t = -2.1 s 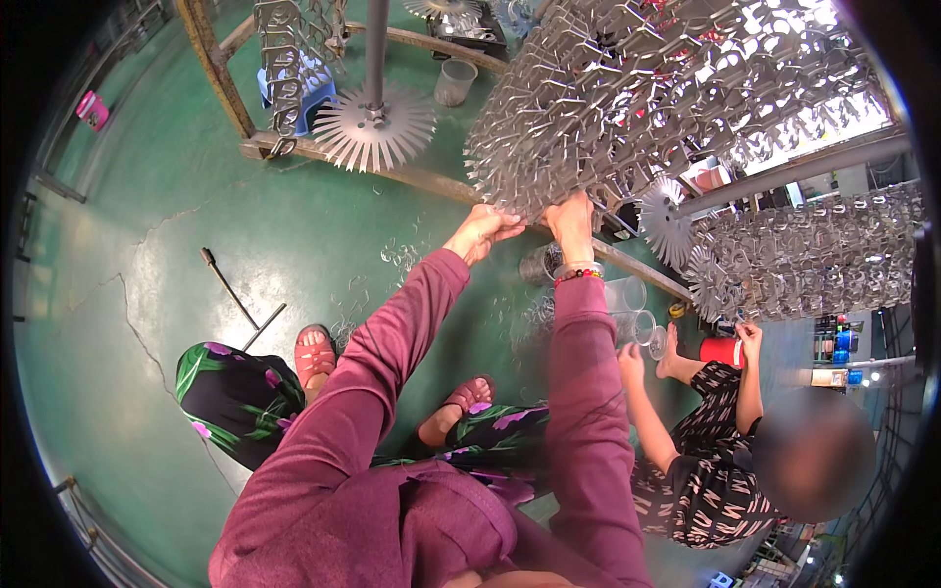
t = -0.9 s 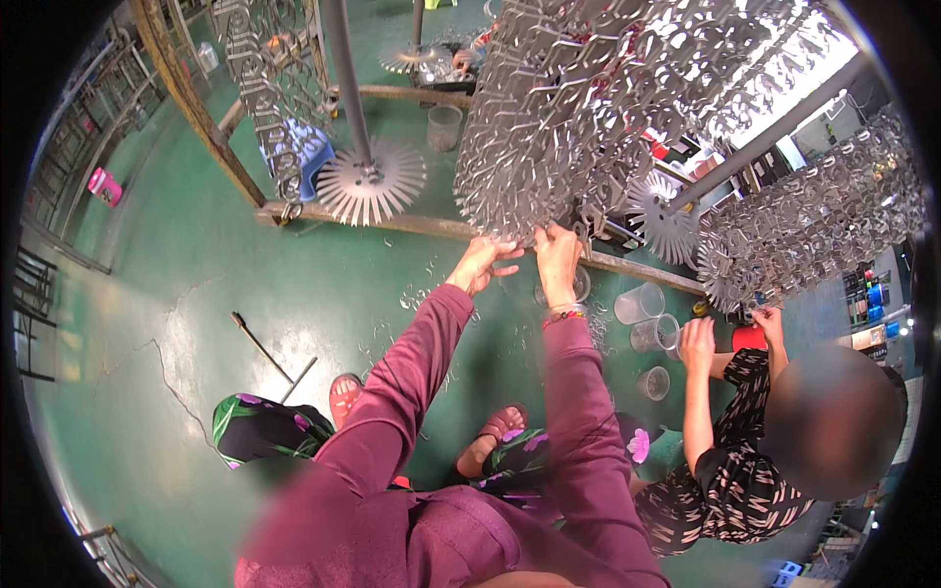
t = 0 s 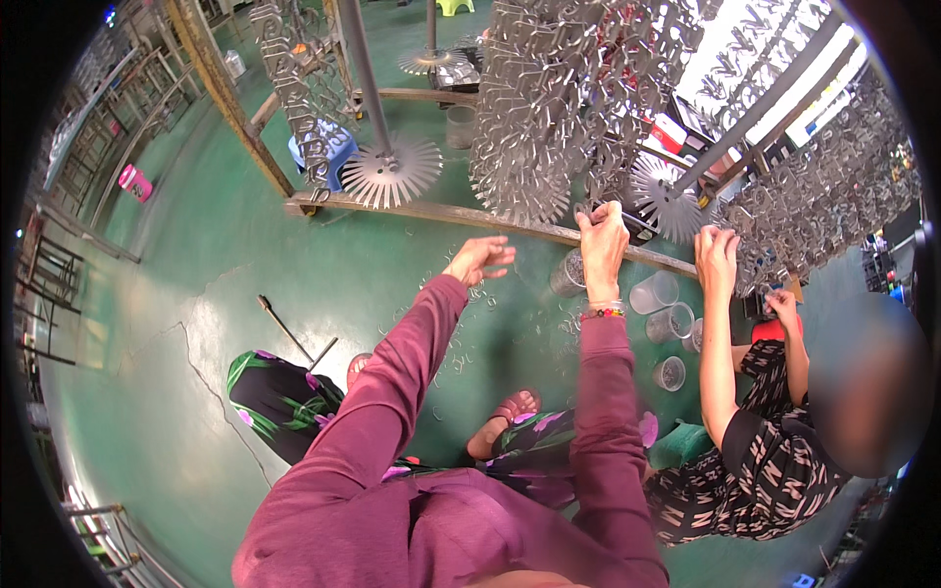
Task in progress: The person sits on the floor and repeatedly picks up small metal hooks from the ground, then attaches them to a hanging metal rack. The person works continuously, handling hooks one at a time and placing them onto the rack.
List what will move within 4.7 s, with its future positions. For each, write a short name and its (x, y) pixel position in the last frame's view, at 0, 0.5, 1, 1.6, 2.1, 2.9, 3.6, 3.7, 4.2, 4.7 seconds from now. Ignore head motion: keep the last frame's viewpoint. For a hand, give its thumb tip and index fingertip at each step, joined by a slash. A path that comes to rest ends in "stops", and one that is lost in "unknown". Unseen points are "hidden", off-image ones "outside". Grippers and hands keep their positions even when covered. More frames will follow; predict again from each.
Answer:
flat metal hook plate: (591, 210) (574, 218) (577, 216) (518, 315) (529, 327) (545, 318) (513, 296) (562, 273) (585, 200) (584, 207)
small wire hook: hidden hidden hidden hidden hidden (421, 342) (515, 282) (522, 285) (577, 208) hidden
left hand: (500, 249)/(505, 239) (563, 234)/(557, 223) (561, 206)/(565, 210) (511, 313)/(508, 318) (446, 409)/(442, 406) (431, 353)/(427, 350) (510, 294)/(511, 291) (516, 286)/(517, 285) (573, 217)/(572, 215) (569, 231)/(559, 209)
right hand: (581, 215)/(599, 215) (564, 232)/(575, 238) (580, 220)/(586, 212) (526, 324)/(529, 323) (543, 329)/(540, 317) (558, 323)/(559, 310) (523, 303)/(523, 289) (571, 279)/(574, 268) (596, 199)/(608, 201) (594, 210)/(606, 211)

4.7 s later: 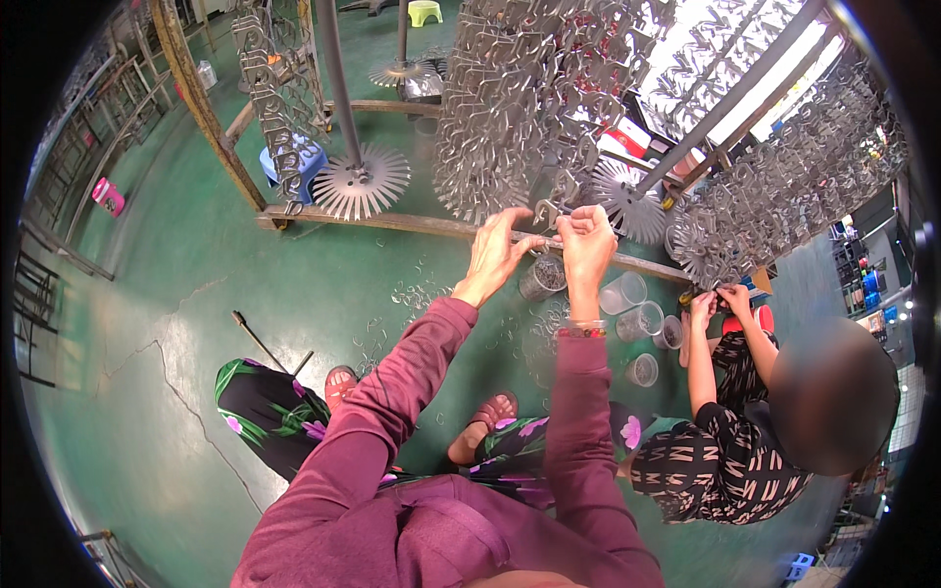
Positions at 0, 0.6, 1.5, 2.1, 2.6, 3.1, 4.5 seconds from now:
flat metal hook plate: (551, 213) (572, 211) (547, 278) (570, 282) (541, 281) (512, 281) (569, 209)
small wire hook: hidden hidden hidden (409, 344) (437, 322) (508, 269) (562, 220)
left hand: (538, 237)/(527, 215) (557, 214)/(554, 207) (440, 382)/(439, 381) (410, 356)/(411, 351) (436, 329)/(437, 325) (508, 283)/(504, 276) (558, 232)/(554, 228)
right hand: (561, 216)/(573, 216) (584, 194)/(597, 201) (556, 293)/(565, 284) (577, 298)/(591, 288) (550, 294)/(554, 286) (526, 283)/(527, 275) (585, 213)/(599, 210)

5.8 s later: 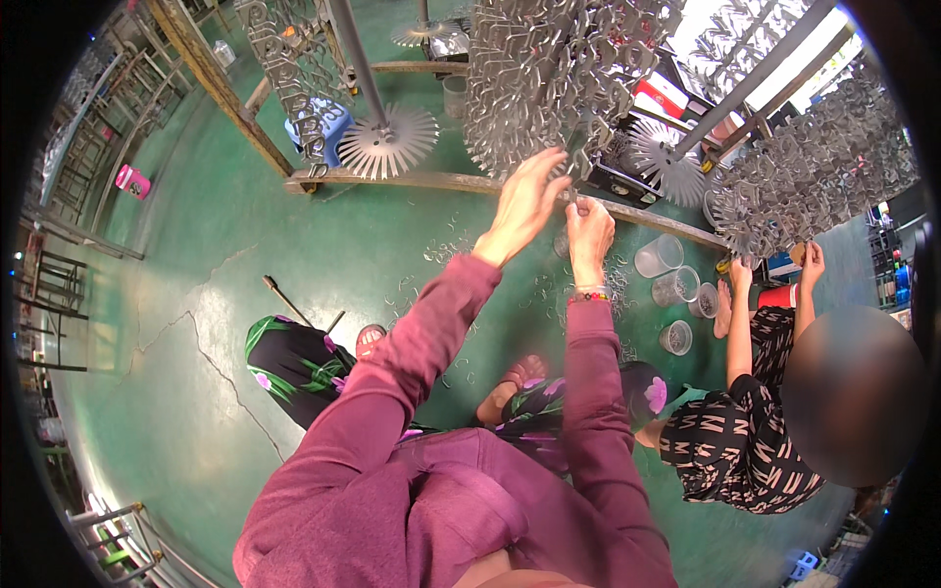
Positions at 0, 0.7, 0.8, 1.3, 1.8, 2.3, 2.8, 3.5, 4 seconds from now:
flat metal hook plate: (570, 200) (576, 173) (574, 172) (583, 156) (587, 163) (594, 164) (588, 161) (560, 182) (571, 198)
small wire hook: hidden hidden hidden hidden hidden (407, 288) (443, 246) (540, 205) (564, 204)
left hand: (565, 179)/(561, 157) (423, 265)/(425, 262) (416, 267)/(419, 263) (385, 311)/(381, 310) (406, 317)/(406, 315) (411, 307)/(410, 301) (441, 248)/(439, 248) (538, 207)/(543, 208) (561, 208)/(563, 207)
right hand: (572, 206)/(576, 206) (573, 175)/(580, 175) (570, 175)/(578, 175) (575, 166)/(587, 170) (584, 168)/(595, 169) (586, 169)/(599, 172) (580, 170)/(593, 170) (564, 194)/(568, 197) (574, 208)/(581, 210)

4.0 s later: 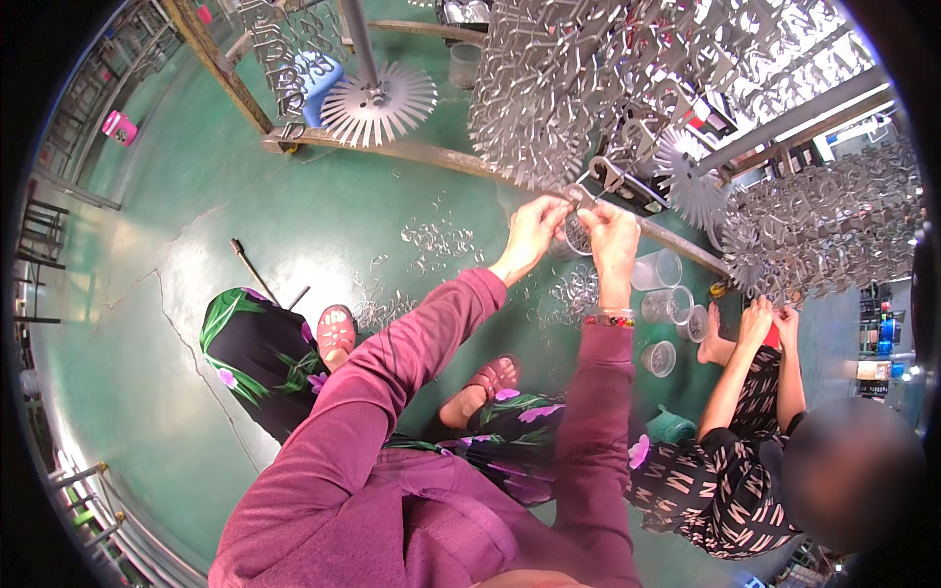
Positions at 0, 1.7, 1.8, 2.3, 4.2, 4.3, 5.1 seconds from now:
hanging metal rack loaded with hooks: (556, 85) (592, 73) (592, 71) (590, 67) (547, 42) (551, 39) (527, 27)
flat metal hook plate: (578, 201) (588, 178) (589, 174) (576, 171) (566, 178) (567, 176) hidden
small wire hook: (569, 206) (542, 193) (543, 190) (547, 184) hidden hidden hidden
left hand: (565, 210)/(567, 210) (539, 207)/(539, 195) (539, 201)/(541, 188) (538, 182)/(541, 180) (507, 183)/(510, 161) (504, 183)/(507, 162) (475, 178)/(470, 161)
right hand: (581, 213)/(587, 216) (584, 186)/(593, 191) (585, 182)/(594, 188) (573, 175)/(590, 166) (553, 180)/(557, 175) (552, 184)/(558, 176) (561, 187)/(548, 182)

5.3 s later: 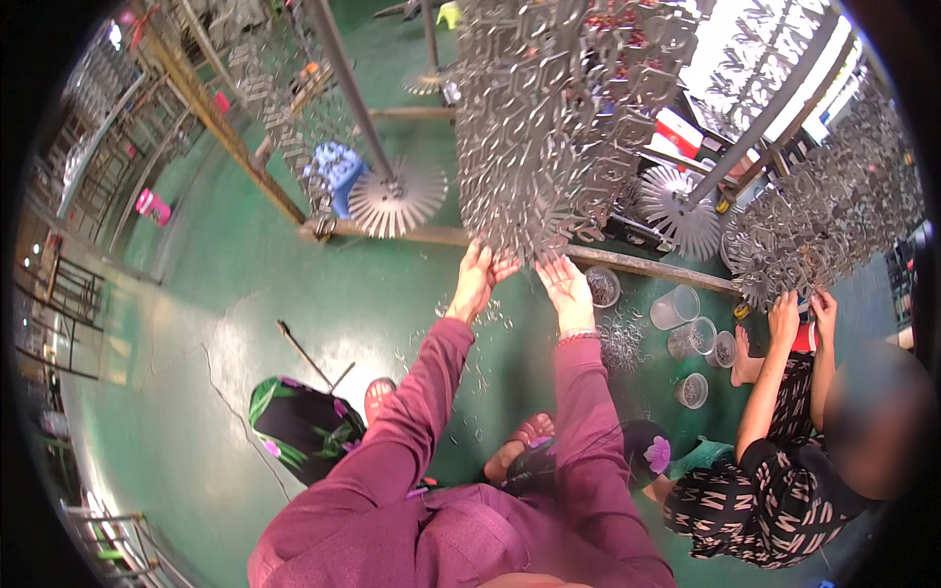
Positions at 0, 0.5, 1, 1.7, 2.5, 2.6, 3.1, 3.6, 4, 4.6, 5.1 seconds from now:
hanging metal rack loaded with hooks: (532, 125) (587, 107) (616, 99) (602, 94) (608, 33) (623, 35) (607, 30) (636, 12) (621, 100) (608, 98) (631, 91)
flat metal hook plate: hidden hidden hidden hidden hidden hidden hidden hidden hidden (549, 271) (569, 237)
left hand: (488, 248)/(486, 233) (494, 236)/(494, 222) (501, 228)/(509, 218) (489, 254)/(485, 252) (535, 256)/(527, 245) (538, 263)/(535, 251) (526, 275)/(522, 256) (539, 273)/(534, 254) (559, 275)/(556, 254) (548, 259)/(542, 239) (567, 262)/(556, 234)
right hand: (566, 257)/(559, 254) (561, 275)/(559, 273) (565, 283)/(558, 276) (570, 271)/(563, 264) (558, 273)/(559, 259) (571, 271)/(563, 261) (569, 271)/(563, 263) (581, 272)/(573, 265) (570, 279)/(557, 263) (550, 294)/(556, 281) (557, 240)/(570, 243)

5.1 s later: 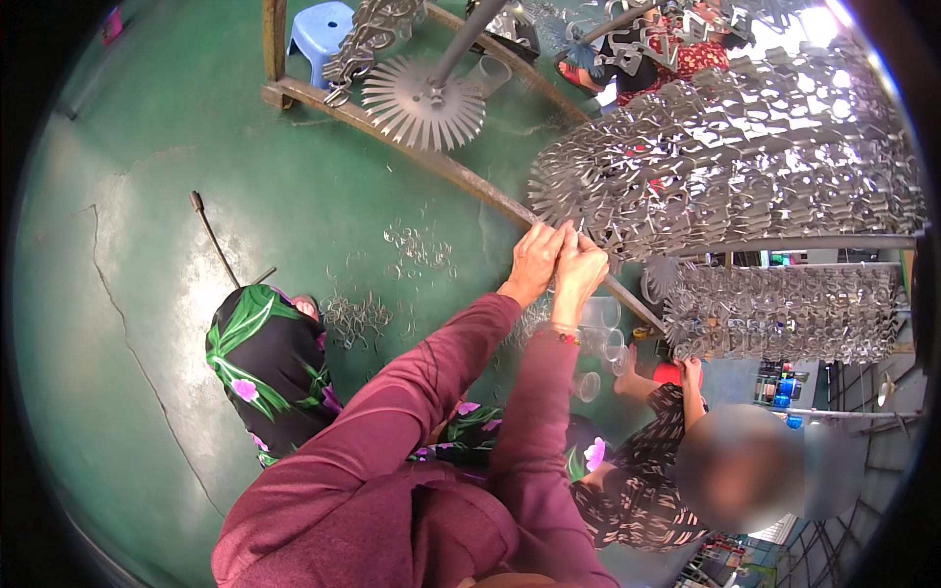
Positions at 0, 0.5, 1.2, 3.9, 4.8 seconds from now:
hanging metal rack loaded with hooks: (706, 162) (683, 176) (596, 186) stops
small wire hook: hidden hidden hidden (348, 310) (422, 279)
left hand: (564, 248)/(567, 221) (461, 291)/(468, 275) (338, 240)/(336, 232) (351, 322)/(346, 318) (428, 276)/(426, 277)

